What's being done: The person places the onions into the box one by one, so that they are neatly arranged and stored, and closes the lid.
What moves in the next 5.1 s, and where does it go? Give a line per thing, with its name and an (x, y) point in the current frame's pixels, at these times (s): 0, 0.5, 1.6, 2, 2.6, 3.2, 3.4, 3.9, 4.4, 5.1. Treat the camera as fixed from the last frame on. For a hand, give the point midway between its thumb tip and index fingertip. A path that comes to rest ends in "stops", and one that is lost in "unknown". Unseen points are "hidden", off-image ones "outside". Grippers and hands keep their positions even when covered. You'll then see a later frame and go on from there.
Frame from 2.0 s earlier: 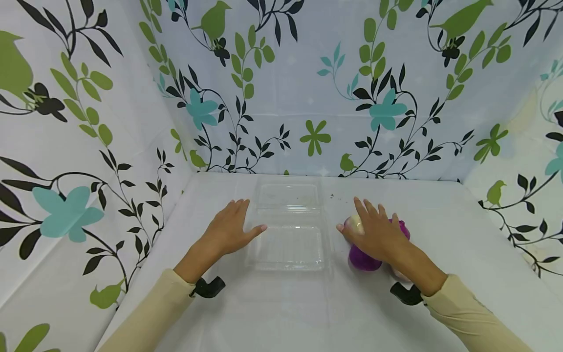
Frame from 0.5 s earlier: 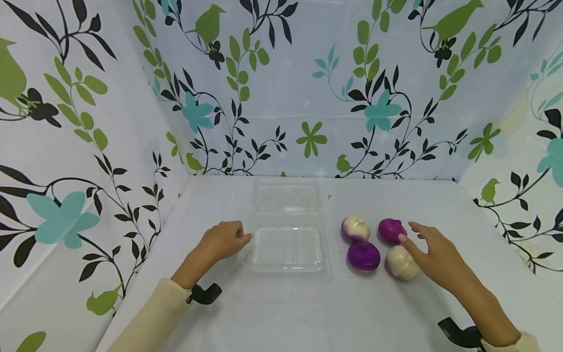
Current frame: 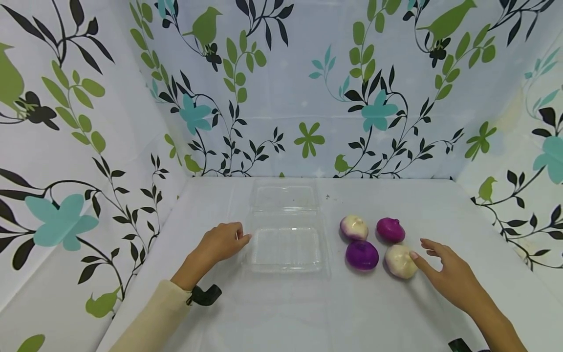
cream-white onion: (401, 261) (401, 261) (401, 261) (402, 260) (405, 260) (392, 242) (385, 237) (363, 227) (334, 220) (300, 219)
right hand: (410, 247) (409, 264) (405, 266) (402, 264) (405, 262) (392, 246) (386, 239) (365, 228) (337, 222) (302, 220)

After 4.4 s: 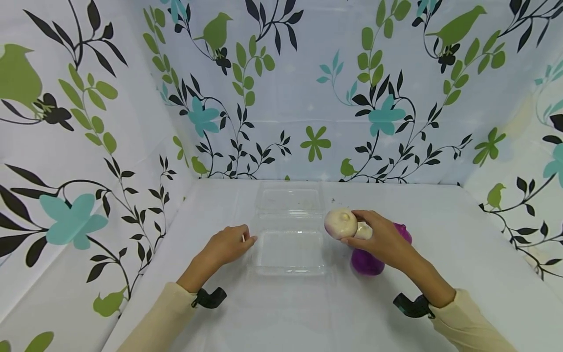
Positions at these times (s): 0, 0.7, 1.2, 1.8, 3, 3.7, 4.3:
cream-white onion: (340, 224) (307, 222) (288, 223) (276, 232) (271, 235) stops
right hand: (343, 226) (308, 224) (287, 225) (276, 236) (272, 241) (277, 232) (310, 209)

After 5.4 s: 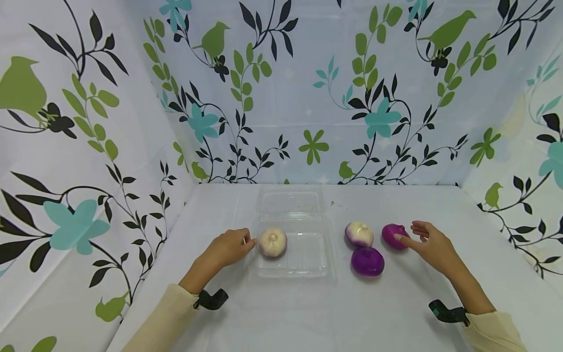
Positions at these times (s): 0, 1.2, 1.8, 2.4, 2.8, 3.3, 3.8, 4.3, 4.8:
magenta onion: (395, 236) (396, 237) (395, 236) (395, 231) (387, 223) (367, 219) (334, 221) (314, 227) (303, 233)
right hand: (399, 230) (394, 238) (393, 238) (392, 232) (384, 223) (365, 219) (331, 221) (310, 227) (299, 233)

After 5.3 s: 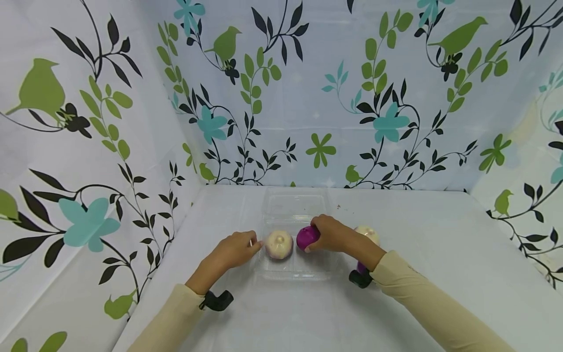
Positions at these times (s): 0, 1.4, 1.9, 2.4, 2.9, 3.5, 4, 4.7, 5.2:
dark purple onion: (365, 267) (365, 267) (365, 267) (365, 267) (365, 267) (365, 267) (377, 266) (366, 255) (346, 244)
right hand: (303, 240) (305, 241) (309, 234) (338, 221) (370, 238) (376, 262) (372, 265) (363, 254) (343, 243)

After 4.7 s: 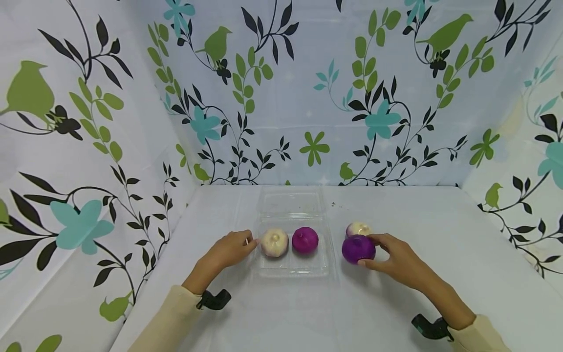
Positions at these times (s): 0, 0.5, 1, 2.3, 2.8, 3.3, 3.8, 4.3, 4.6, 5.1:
dark purple onion: (358, 249) (339, 239) (314, 238) (273, 252) stops
right hand: (357, 249) (337, 239) (312, 239) (270, 251) (269, 252) (269, 252) (270, 252) (286, 235) (314, 221) (361, 218)

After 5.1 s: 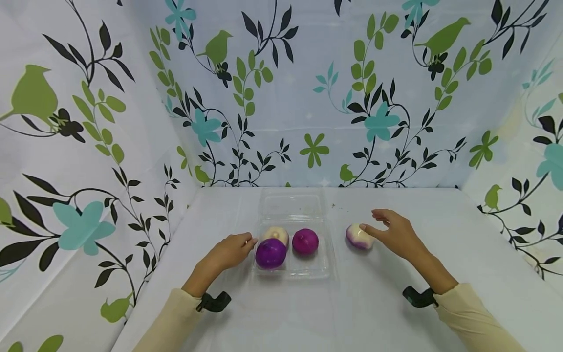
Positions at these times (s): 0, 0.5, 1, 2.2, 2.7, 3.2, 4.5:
white onion with purple patch: (360, 237) (360, 237) (359, 236) (351, 231) (338, 233) (323, 246) (316, 254)
right hand: (361, 220) (364, 233) (360, 238) (351, 233) (338, 236) (322, 247) (316, 252)

